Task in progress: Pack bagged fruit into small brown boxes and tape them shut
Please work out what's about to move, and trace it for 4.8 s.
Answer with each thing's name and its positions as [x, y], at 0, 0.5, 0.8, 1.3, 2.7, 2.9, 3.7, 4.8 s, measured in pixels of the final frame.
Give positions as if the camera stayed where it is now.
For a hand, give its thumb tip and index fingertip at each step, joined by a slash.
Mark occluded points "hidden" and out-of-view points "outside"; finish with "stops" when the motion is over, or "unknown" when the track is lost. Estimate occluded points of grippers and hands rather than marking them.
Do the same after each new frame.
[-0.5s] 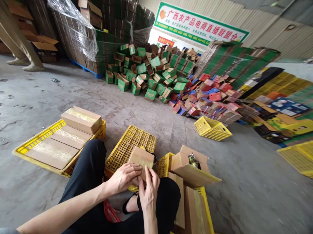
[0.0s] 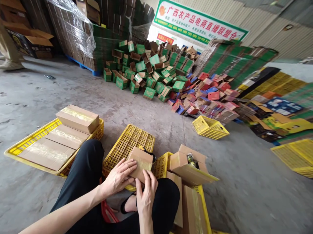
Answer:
small taped brown cardboard box: [139, 165] [139, 165] [139, 165] [139, 165] [137, 167] [142, 168] [131, 170] [129, 172]
left hand: [133, 178]/[138, 166] [132, 179]/[142, 169] stops
right hand: [138, 178]/[143, 170] [145, 183]/[148, 173] [144, 177]/[149, 167] [144, 183]/[145, 173] [139, 169]/[146, 157] [150, 170]/[156, 160] [144, 177]/[150, 172] [132, 179]/[136, 172]

